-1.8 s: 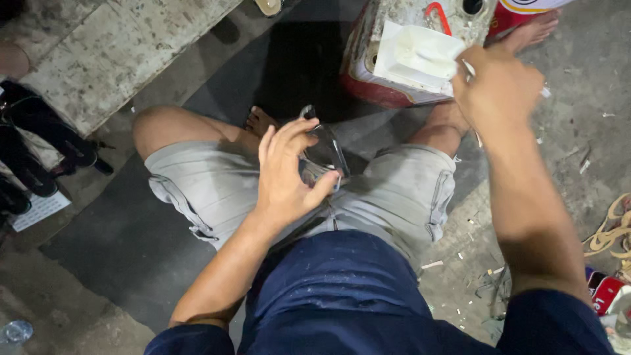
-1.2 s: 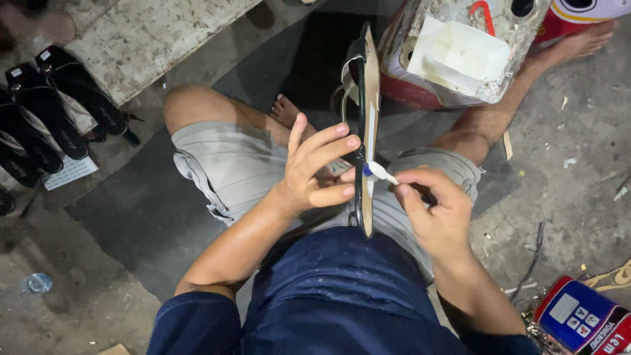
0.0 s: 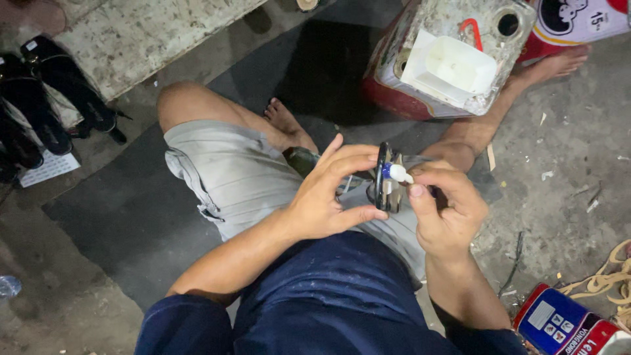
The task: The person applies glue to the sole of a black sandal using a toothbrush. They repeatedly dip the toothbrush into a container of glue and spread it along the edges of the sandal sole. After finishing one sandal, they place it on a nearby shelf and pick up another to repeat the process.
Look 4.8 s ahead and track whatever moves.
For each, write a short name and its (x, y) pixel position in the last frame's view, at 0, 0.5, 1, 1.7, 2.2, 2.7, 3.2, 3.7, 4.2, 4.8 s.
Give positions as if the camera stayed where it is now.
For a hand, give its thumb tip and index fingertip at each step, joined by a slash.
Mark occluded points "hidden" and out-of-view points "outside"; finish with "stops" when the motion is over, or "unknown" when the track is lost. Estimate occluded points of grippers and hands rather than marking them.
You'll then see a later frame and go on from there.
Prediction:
black strappy sandal with tan underside: (387, 177) (386, 184) (377, 188) (370, 197) (356, 198) (363, 194) (363, 187) (346, 168) (339, 169) (371, 171)
white and blue toothbrush: (412, 179) (414, 186) (448, 135) (432, 165) (433, 166) (413, 186) (404, 171) (489, 118) (509, 86) (404, 165)
left hand: (379, 219)/(374, 161) (380, 228)/(374, 148) (355, 181)/(382, 135) (352, 191)/(379, 145) (343, 195)/(372, 144) (339, 168)/(369, 133) (339, 162)/(365, 124) (321, 128)/(348, 109) (324, 121)/(358, 134) (354, 147)/(371, 117)
right hand: (414, 187)/(422, 179) (414, 189)/(424, 181) (448, 144)/(461, 134) (432, 164)/(443, 162) (433, 166)/(446, 161) (416, 181)/(420, 179) (406, 171)/(412, 169) (465, 112)/(472, 107) (494, 89)/(501, 82) (404, 170)/(409, 164)

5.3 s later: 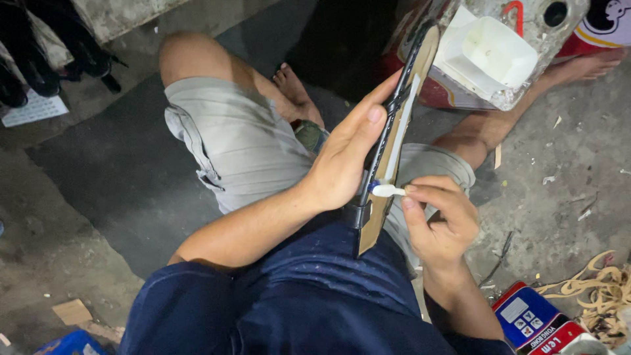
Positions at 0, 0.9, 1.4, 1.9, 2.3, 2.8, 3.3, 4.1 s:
black strappy sandal with tan underside: (394, 140) (400, 133) (389, 111) (395, 184) (438, 145) (414, 106) outside outside
white and blue toothbrush: (406, 192) (411, 195) (458, 154) (565, 93) (522, 31) (499, 18) (435, 119) (426, 136)
left hand: (378, 111)/(399, 76) (377, 101)/(398, 72) (343, 97)/(357, 51) (437, 178)/(450, 133) (446, 107)/(503, 63) (393, 66)/(411, 34) outside outside
right hand: (406, 193)/(414, 189) (411, 192)/(420, 188) (445, 191)/(431, 150) (492, 149)/(491, 106) (494, 89)/(494, 59) (463, 46)/(460, 35) (406, 137)/(418, 139) (398, 151)/(412, 157)

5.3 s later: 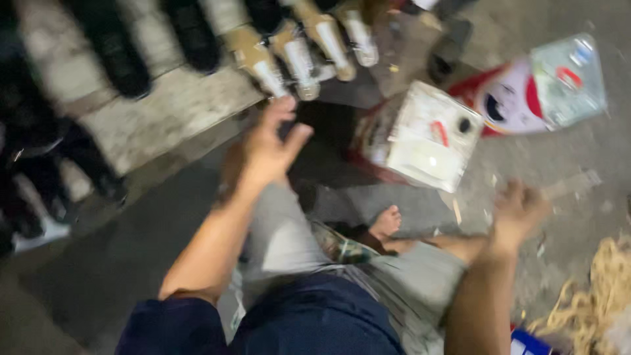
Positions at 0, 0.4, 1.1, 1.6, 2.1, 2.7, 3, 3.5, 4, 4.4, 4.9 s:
black strappy sandal with tan underside: (91, 163) (91, 163) (91, 163) (91, 163) (136, 172) (453, 195) (427, 220) (405, 225) (394, 209) (431, 215) (433, 223)
white and blue toothbrush: hidden (490, 140) (467, 121) (510, 154) (466, 190) (469, 215) (442, 239) (437, 160) (452, 197) (420, 244) (427, 246)
glue-stained metal tin with white tray: (424, 136) (437, 129) (415, 109) (400, 130) stops
left hand: (304, 133)/(288, 106) (410, 115)/(399, 102) (393, 97)/(383, 89) (170, 147)/(175, 148) (148, 189)/(151, 189) (383, 235)/(393, 227) (404, 224)/(396, 169) (382, 244)/(356, 190) (379, 232)/(355, 192) (399, 246)/(399, 232) (402, 250)/(406, 244)
right hand: (518, 182)/(513, 185) (480, 136)/(469, 147) (451, 120)/(451, 130) (485, 163)/(487, 157) (437, 195)/(444, 195) (401, 259)/(415, 209) (400, 274)/(429, 251) (442, 166)/(439, 157) (458, 202)/(454, 193) (429, 254)/(426, 242) (433, 253)/(435, 243)

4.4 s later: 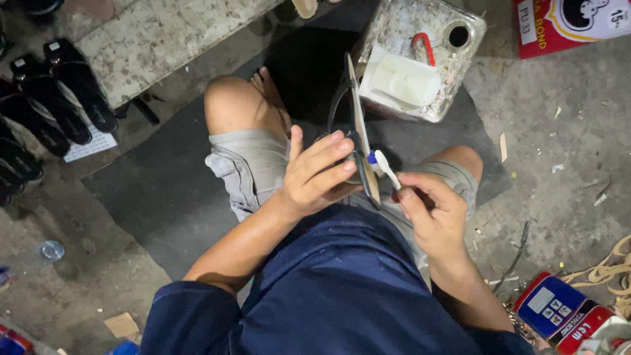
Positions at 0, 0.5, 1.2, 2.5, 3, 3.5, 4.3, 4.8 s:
black strappy sandal with tan underside: (359, 133) (362, 136) (373, 160) (389, 183) (396, 196) (400, 207) (352, 201) (370, 193)
white and blue toothbrush: (394, 180) (396, 181) (398, 194) (412, 200) (414, 194) (417, 201) (415, 74) (420, 159)
left hand: (364, 181)/(351, 161) (365, 184)/(356, 174) (368, 213)/(357, 170) (372, 242)/(362, 149) (371, 247)/(367, 151) (360, 238)/(363, 144) (325, 154)/(348, 135) (341, 161)/(349, 126)
right hand: (403, 192)/(401, 178) (403, 189)/(404, 178) (402, 197)/(405, 190) (416, 200)/(421, 192) (414, 198)/(421, 188) (419, 197)/(423, 191) (422, 80)/(421, 76) (421, 163)/(425, 151)

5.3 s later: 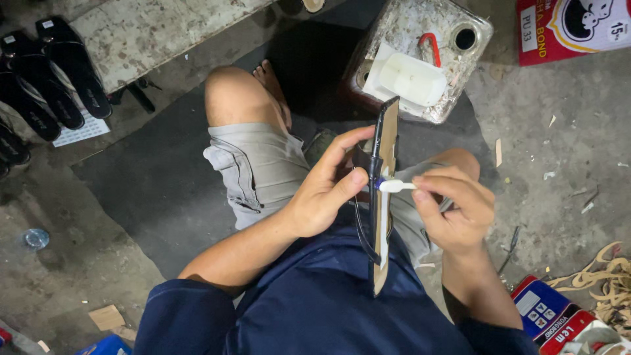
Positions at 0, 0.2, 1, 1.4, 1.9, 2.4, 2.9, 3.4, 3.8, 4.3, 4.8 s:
black strappy sandal with tan underside: (383, 195) (382, 201) (381, 192) (381, 184) (365, 122) (339, 111) (332, 117) (397, 134) (400, 144) (389, 119) (387, 112)
white and blue toothbrush: (414, 186) (420, 174) (416, 185) (414, 199) (448, 193) (411, 137) (443, 91) (418, 151) (427, 151) (405, 173) (409, 175)
left hand: (365, 175)/(373, 131) (367, 183)/(376, 139) (365, 176)/(370, 130) (359, 163)/(365, 118) (309, 114)/(331, 88) (308, 127)/(354, 140) (302, 126)/(343, 142) (347, 150)/(389, 174) (352, 164)/(385, 191) (345, 159)/(377, 126) (348, 158)/(373, 110)
right hand: (415, 186)/(422, 178) (423, 176)/(429, 168) (420, 186)/(425, 179) (414, 199)/(421, 192) (398, 211)/(394, 186) (409, 149)/(408, 138) (439, 91)/(439, 87) (425, 154)/(431, 143) (431, 152)/(435, 146) (410, 172)/(413, 167) (412, 176)/(417, 169)

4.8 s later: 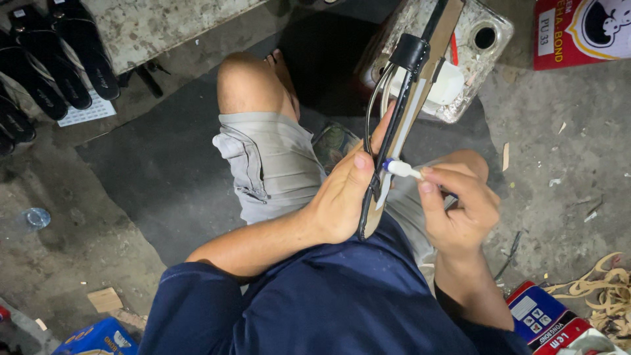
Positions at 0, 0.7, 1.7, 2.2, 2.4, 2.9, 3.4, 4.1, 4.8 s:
black strappy sandal with tan underside: (406, 110) (389, 105) (394, 110) (392, 108) (385, 102) (405, 121) (404, 132) (358, 123) (382, 142)
white and blue toothbrush: (421, 177) (411, 190) (412, 190) (408, 189) (400, 204) (447, 216) (505, 149) (499, 119) (407, 198)
left hand: (364, 156)/(391, 108) (358, 146)/(375, 95) (361, 144)/(378, 96) (356, 135)/(377, 88) (351, 128)/(372, 86) (377, 145)/(380, 112) (395, 152)/(382, 129) (364, 153)/(351, 130) (377, 166)/(376, 175)
right hand: (424, 178)/(430, 171) (419, 192)/(421, 185) (414, 192)/(422, 188) (412, 191)/(418, 186) (405, 202)/(410, 198) (415, 166)/(444, 164) (451, 156)/(466, 145) (466, 114)/(471, 111) (411, 199)/(413, 192)

